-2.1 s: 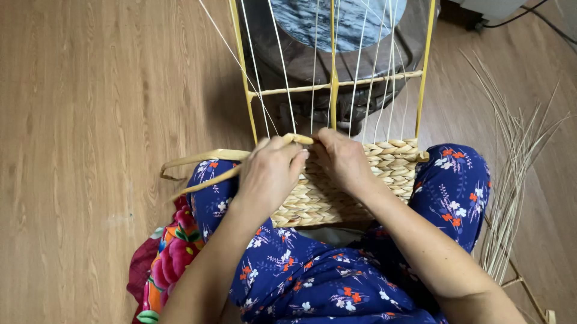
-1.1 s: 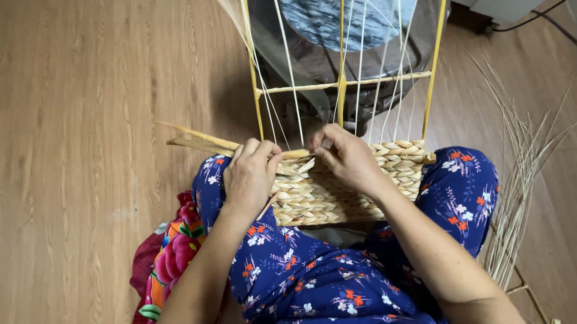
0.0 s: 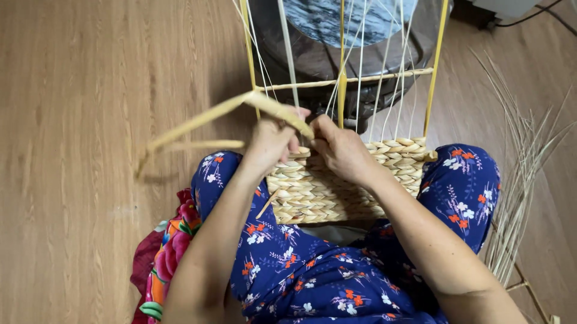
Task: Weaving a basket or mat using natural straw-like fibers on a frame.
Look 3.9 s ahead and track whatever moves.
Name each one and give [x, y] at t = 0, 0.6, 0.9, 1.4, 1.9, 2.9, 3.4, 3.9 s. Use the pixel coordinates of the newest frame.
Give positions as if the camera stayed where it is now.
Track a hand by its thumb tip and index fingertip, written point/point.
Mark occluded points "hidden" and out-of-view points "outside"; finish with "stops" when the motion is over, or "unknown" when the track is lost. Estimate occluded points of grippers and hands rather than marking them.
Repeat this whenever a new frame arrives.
shorter tan straw strand: [212, 144] [203, 192] [201, 201] [199, 183] [197, 131] [209, 175] [207, 195] [205, 197]
long bent tan straw strand: [216, 111] [154, 79] [166, 168] [168, 196] [179, 247] stops
left hand: [295, 134]/[307, 120] [280, 162]/[271, 130] [289, 157]/[275, 159] [290, 165]/[288, 151] [286, 155]/[285, 143] [263, 162]/[256, 160] [270, 162]/[264, 159] [269, 155]/[266, 155]
right hand: [313, 141]/[316, 133] [303, 152]/[301, 145] [304, 140]/[309, 136] [317, 128]/[315, 129] [295, 148]/[296, 143] [291, 145]/[295, 142] [292, 152]/[291, 147] [292, 151]/[292, 145]

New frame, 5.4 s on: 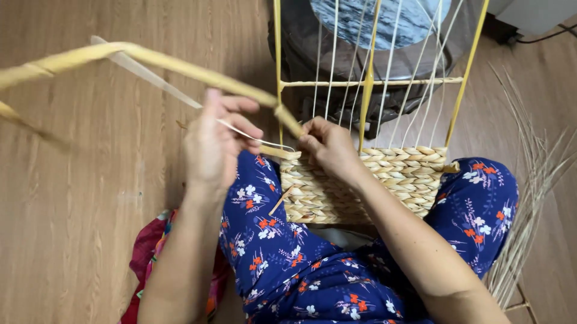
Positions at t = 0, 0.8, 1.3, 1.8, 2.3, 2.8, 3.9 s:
shorter tan straw strand: [269, 151] [269, 151] [209, 159] [281, 76] [217, 123] [221, 143] [265, 96]
long bent tan straw strand: [144, 56] [126, 222] [264, 152] [223, 179] [223, 179] [184, 205] hidden
left hand: [209, 94]/[247, 106] [283, 173]/[277, 153] [249, 159]/[249, 150] [269, 126]/[274, 119] [230, 122]/[233, 128] [268, 183]/[267, 172] [281, 147]/[283, 137]
right hand: [300, 138]/[302, 139] [289, 141]/[289, 138] [282, 157]/[279, 144] [287, 133]/[293, 121] [283, 135]/[281, 128] [263, 147]/[269, 140] [300, 124]/[298, 113]

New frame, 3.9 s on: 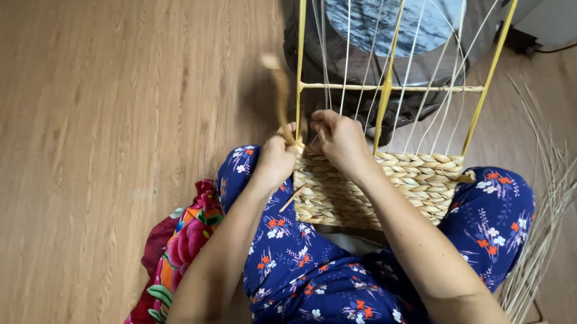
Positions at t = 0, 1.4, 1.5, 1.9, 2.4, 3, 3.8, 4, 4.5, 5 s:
shorter tan straw strand: [282, 97] [337, 144] [345, 139] [296, 84] [342, 152] [328, 151] [338, 175] stops
long bent tan straw strand: hidden [413, 227] [344, 262] [341, 281] [341, 281] [415, 158] [401, 177] [403, 202] [405, 183] [413, 174]
left hand: [297, 148]/[299, 139] [297, 145]/[302, 139] [303, 144]/[304, 140] [303, 139]/[303, 135] [307, 134]/[316, 134] [326, 150]/[325, 148] [324, 145]/[328, 144] [322, 148]/[328, 148] [328, 149]/[333, 145] [308, 141]/[317, 131]
right hand: [316, 126]/[315, 115] [378, 209]/[364, 215] [348, 238]/[323, 231] [309, 140]/[310, 135] [352, 155]/[359, 149] [352, 142]/[342, 126] [390, 155]/[397, 112] [371, 162]/[361, 134] [374, 148]/[357, 142] [401, 174]/[404, 168]

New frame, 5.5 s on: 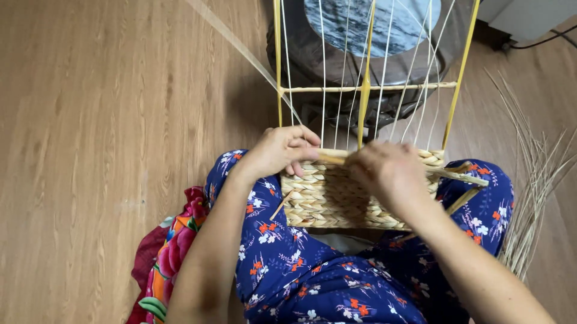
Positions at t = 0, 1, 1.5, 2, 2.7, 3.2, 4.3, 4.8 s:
shorter tan straw strand: [337, 160] [340, 150] [340, 154] [346, 175] [346, 175] [346, 175] [343, 125] [357, 146]
long bent tan straw strand: [446, 175] [431, 169] [442, 170] [379, 152] [389, 128] [417, 162] [453, 165] [449, 165]
left hand: [311, 145]/[313, 145] [319, 135]/[320, 133] [320, 139]/[318, 134] [332, 144]/[329, 145] [320, 134]/[323, 131] [336, 142]/[339, 145] [335, 140]/[332, 138] [347, 139]/[352, 139]
right hand: [352, 171]/[353, 164] [347, 155]/[362, 145] [361, 167]/[359, 159] [350, 145]/[352, 142] [379, 123]/[371, 125] [388, 157]/[394, 141] [348, 139]/[347, 128] [366, 152]/[373, 145]

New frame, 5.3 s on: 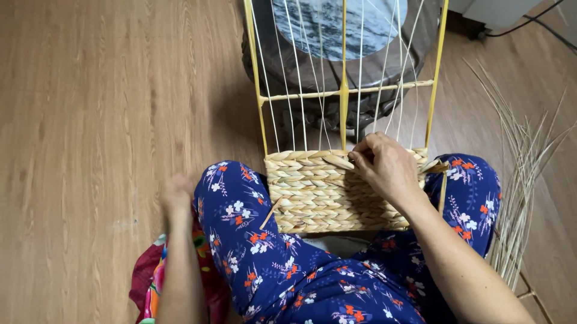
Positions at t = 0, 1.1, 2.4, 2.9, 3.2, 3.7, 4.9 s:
long bent tan straw strand: [431, 165] [430, 162] [430, 164] [429, 166] [428, 164] [430, 224] [370, 120]
long flat pale straw strand: hidden [232, 218] [159, 85] [466, 181] [468, 176] [482, 175] [457, 201]
left hand: [180, 181]/[188, 183] [310, 166]/[308, 150] [327, 153]/[322, 149] [320, 165]/[317, 163] [327, 149]/[319, 142] [330, 157]/[335, 154] [333, 143]/[333, 146]
right hand: [352, 154]/[361, 154] [351, 154]/[346, 144] [506, 166]/[509, 140] [336, 154]/[338, 142] [332, 158]/[340, 148] [377, 180]/[372, 165] [353, 133]/[348, 122]

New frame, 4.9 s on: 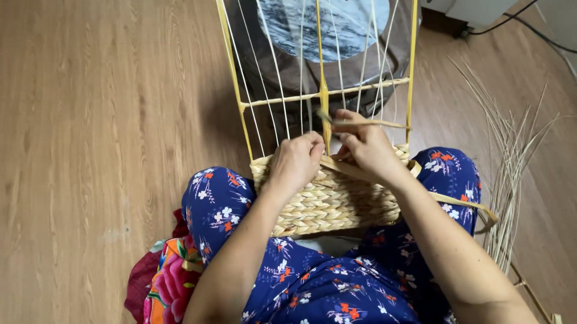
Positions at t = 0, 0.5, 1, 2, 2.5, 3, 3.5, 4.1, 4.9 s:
long bent tan straw strand: [356, 122] [351, 130] [318, 120] [440, 165] [455, 176] [455, 176] [388, 143] [410, 98] [412, 139]
long flat pale straw strand: [442, 198] [422, 203] [422, 203] [478, 120] [491, 159] [454, 156] [388, 158] [388, 158] [404, 154]
left hand: [322, 146]/[322, 148] [318, 150]/[325, 152] [287, 122]/[288, 113] [335, 153]/[333, 150] [341, 145]/[340, 143] [337, 140]/[337, 137] [350, 148]/[345, 148] [353, 145]/[349, 150] [361, 152]/[352, 137]
right hand: [341, 135]/[335, 125] [369, 149]/[363, 150] [377, 150]/[372, 153] [366, 152]/[358, 147] [396, 158]/[381, 156] [391, 158]/[404, 153] [387, 150]/[382, 142] [417, 125]/[405, 135] [399, 149]/[404, 140]

